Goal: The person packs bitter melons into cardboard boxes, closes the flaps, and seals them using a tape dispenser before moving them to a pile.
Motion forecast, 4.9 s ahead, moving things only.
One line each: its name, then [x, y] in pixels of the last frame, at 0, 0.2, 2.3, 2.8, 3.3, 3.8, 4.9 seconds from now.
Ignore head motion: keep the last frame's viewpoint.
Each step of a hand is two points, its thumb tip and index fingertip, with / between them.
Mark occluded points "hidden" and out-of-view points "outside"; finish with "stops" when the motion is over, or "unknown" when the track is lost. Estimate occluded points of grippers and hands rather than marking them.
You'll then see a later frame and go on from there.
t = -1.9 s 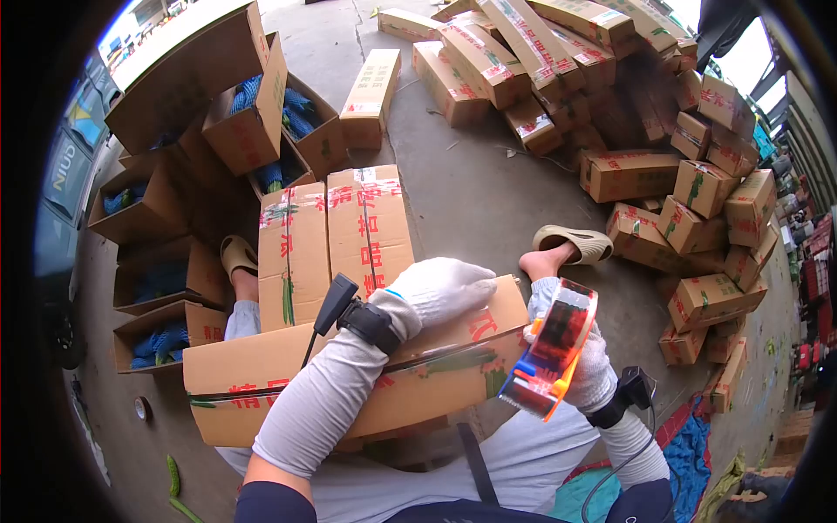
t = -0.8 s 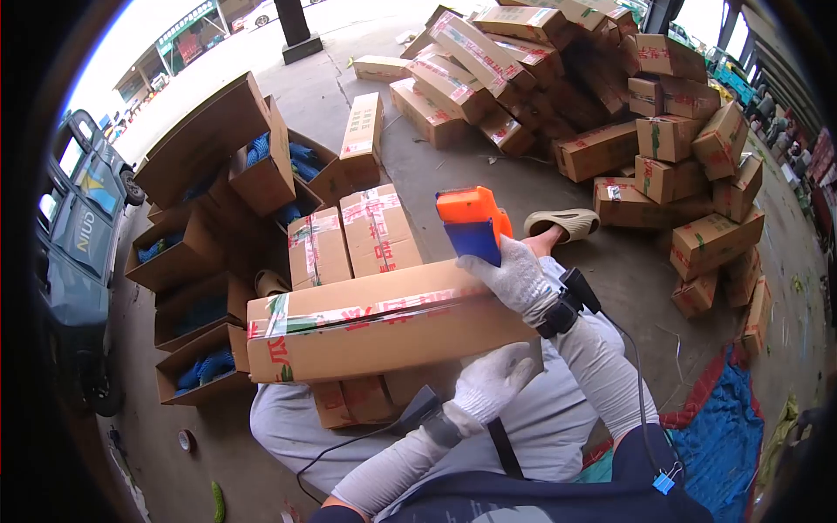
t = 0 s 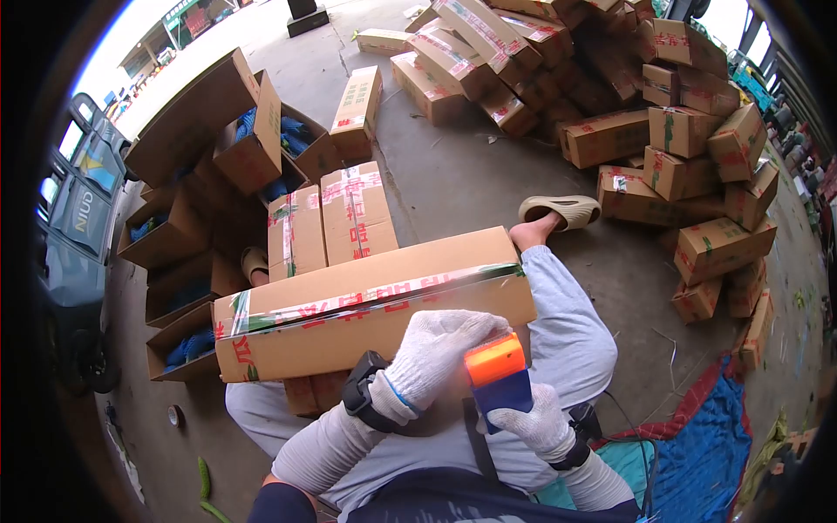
orange and blue tape dispenser: [498, 375] [509, 388] [521, 311] [711, 171] [517, 338] [479, 334] [508, 338]
long cardboard box with red print: [373, 307] [373, 307] [382, 296] [642, 110] [733, 97] stops
long cardboard box of bitter melons: [183, 348] [183, 348] [183, 348] [183, 348] [183, 348] [187, 347] [277, 339]
left hand: [495, 322]/[504, 325] [466, 179]/[471, 188] [267, 301]/[244, 264] [533, 158]/[523, 122] [194, 340]/[196, 331] [208, 361]/[208, 358] [425, 368]/[427, 354]
right hand: [490, 420]/[486, 398] [501, 419]/[494, 406] [517, 299]/[516, 294] [619, 158]/[628, 152] [500, 341]/[501, 337] [457, 353]/[463, 351] [483, 340]/[489, 337]

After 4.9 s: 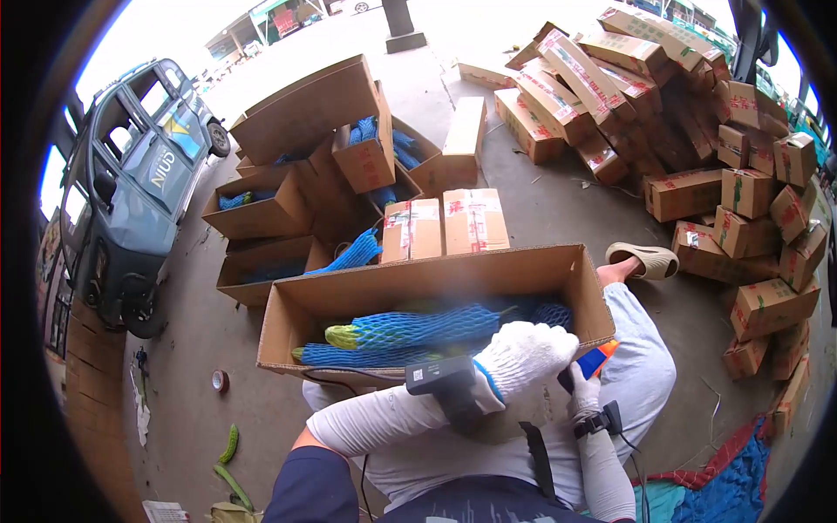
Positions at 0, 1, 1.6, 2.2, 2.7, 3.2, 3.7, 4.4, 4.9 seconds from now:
orange and blue tape dispenser: [590, 363] hidden hidden [615, 337] [622, 305] [630, 260] [637, 275] [532, 292] [525, 294]
long cardboard box of bitter melons: [432, 320] [432, 372] [414, 351] [444, 326] [438, 327] [432, 332] [432, 332] [406, 332] [406, 330]
bitter melon in blue foam net: [351, 256] hidden [269, 295] [498, 327] [484, 326] [475, 324] stops
left hand: [553, 362]/[557, 351] [382, 320]/[368, 302] [279, 311]/[282, 306] [528, 317]/[538, 302] [452, 339]/[469, 307] [370, 349]/[405, 338] [394, 370]/[420, 339] [282, 326]/[278, 317] [315, 363]/[317, 329]
right hand: [569, 362]/[573, 361] [576, 253]/[588, 248] [570, 276]/[580, 273] [582, 352]/[585, 348] [579, 346]/[579, 345] [667, 263]/[631, 278] [671, 279]/[637, 298] [554, 297]/[538, 279] [546, 300]/[530, 281]

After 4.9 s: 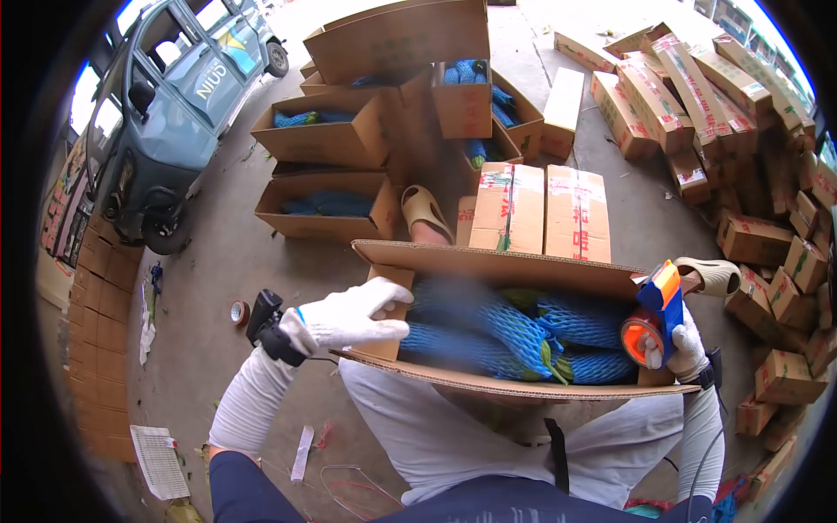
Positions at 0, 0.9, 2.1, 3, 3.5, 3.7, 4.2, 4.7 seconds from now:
orange and blue tape dispenser: [654, 316] [611, 340] [558, 323] [547, 328] [647, 333] [721, 346] [674, 355] [704, 386]
long cardboard box of bitter melons: [510, 320] [524, 333] [471, 341] [494, 325] [543, 332] [570, 335] [610, 334] [580, 323]
left hand: [402, 349]/[403, 300] [533, 330]/[535, 288] [450, 291]/[472, 280] [378, 307]/[364, 281] [502, 312]/[505, 270] [504, 310]/[507, 268] [581, 318]/[580, 274] [457, 298]/[435, 261]
right hand: [682, 334]/[654, 302] [634, 363]/[603, 330] [583, 343]/[580, 334] [533, 340]/[584, 333] [644, 341]/[674, 335] [716, 353]/[731, 346] [651, 345]/[666, 350] [719, 385]/[702, 382]

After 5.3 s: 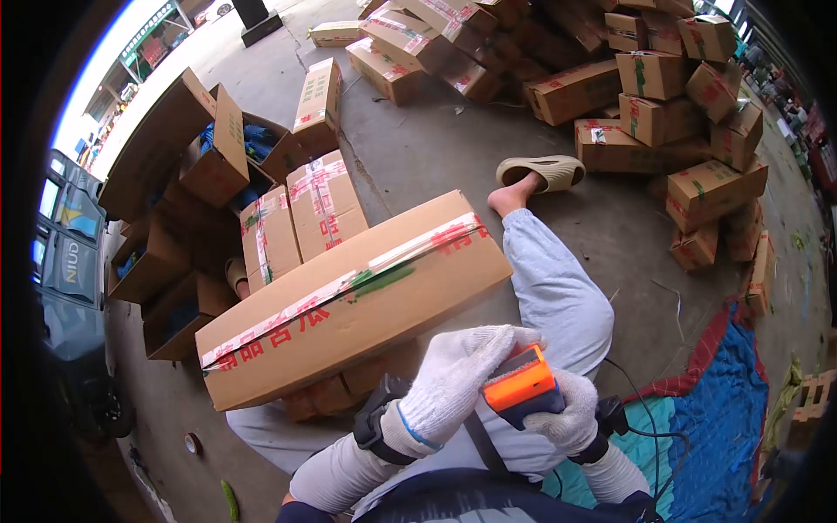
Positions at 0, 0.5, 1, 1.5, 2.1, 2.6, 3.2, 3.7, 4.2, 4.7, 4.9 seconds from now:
orange and blue tape dispenser: [523, 390] [486, 356] [443, 188] [441, 207] [462, 244] [382, 202] [492, 378] [501, 363] [468, 235] [450, 175] [439, 178]
long cardboard box of bitter melons: [356, 301] [368, 304] [345, 282] [343, 311] [319, 316] [310, 348] [342, 311] [342, 311] [354, 283] [316, 255] [303, 257]
left hand: [510, 336]/[529, 333] [414, 205]/[406, 200] [378, 169]/[373, 173] [421, 200]/[425, 207] [239, 349]/[245, 350] [399, 376]/[407, 373] [332, 384]/[365, 369] [429, 254]/[444, 264] [404, 208]/[401, 207] [364, 178]/[379, 183] [369, 175]/[387, 176]
right hand: [518, 426]/[522, 380] [480, 371]/[473, 349] [466, 196]/[463, 184] [442, 204]/[439, 181] [419, 270]/[440, 256] [362, 254]/[375, 237] [471, 421]/[464, 382] [495, 419]/[492, 396] [456, 250]/[453, 235] [446, 186]/[443, 176] [442, 168]/[437, 156]

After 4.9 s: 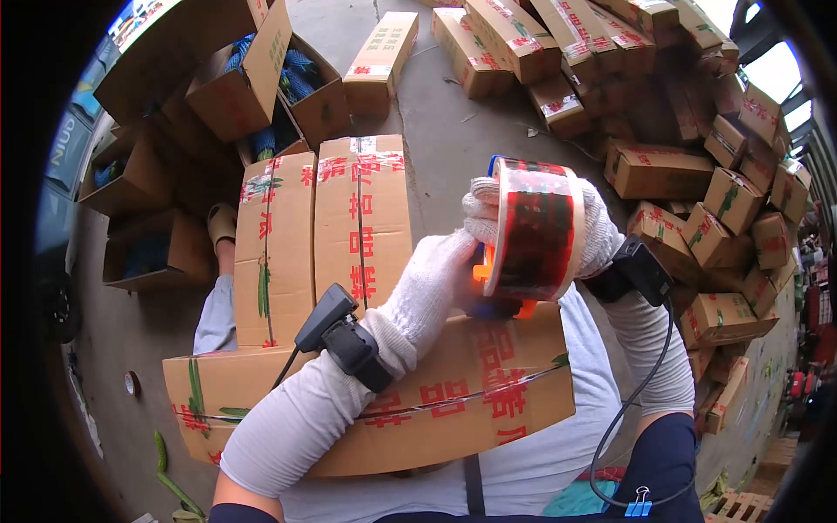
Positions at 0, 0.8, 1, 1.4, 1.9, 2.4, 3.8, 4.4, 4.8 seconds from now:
orange and blue tape dispenser: [523, 239] [544, 378] [628, 352] [776, 270] [562, 402] [470, 376] [477, 369] [622, 391] [490, 418]
long cardboard box of bitter melons: [373, 390] [420, 434] [596, 359] [776, 190] hidden hidden hidden hidden hidden
long cardboard box of bitter melons: [157, 251] [157, 251] [157, 251] [157, 251] [157, 251] [155, 256] [152, 371] [342, 391] [333, 400]
left hand: [483, 249]/[498, 252] [282, 422]/[262, 374] unknown
right hand: [532, 230]/[530, 211] [587, 270]/[615, 262] unknown

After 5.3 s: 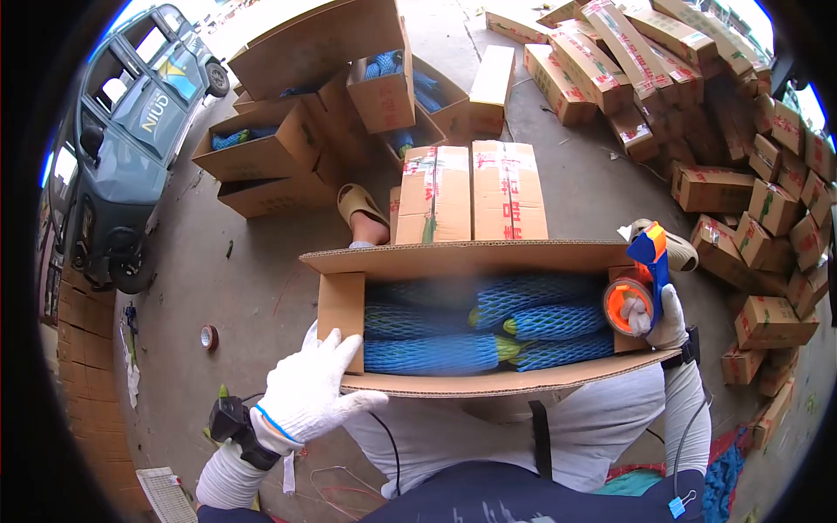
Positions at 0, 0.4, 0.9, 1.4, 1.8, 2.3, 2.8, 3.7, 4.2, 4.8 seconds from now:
orange and blue tape dispenser: [640, 281] [677, 293] [573, 327] [525, 304] [515, 304] [523, 314] [506, 315] [654, 321] [636, 329] [668, 408]
long cardboard box of bitter melons: [484, 318] [486, 311] [478, 321] [463, 315] [463, 315] [463, 315] [449, 319] [538, 326] [537, 317] [602, 316]
left hand: [378, 399]/[349, 334] [414, 294]/[398, 255] [473, 358]/[459, 308] [427, 325]/[463, 300] [438, 297]/[466, 279] [289, 313]/[302, 304] [318, 311]/[308, 286] [449, 299]/[444, 255] [452, 302]/[455, 254] [671, 348]/[676, 357]
right hand: [667, 291]/[639, 279] [677, 295]/[644, 284] [598, 359]/[567, 325] [547, 322]/[546, 314] [542, 332]/[546, 327] [535, 325]/[556, 319] [475, 332]/[544, 303] [651, 326]/[659, 327] [633, 298]/[642, 304] [672, 425]/[661, 403]

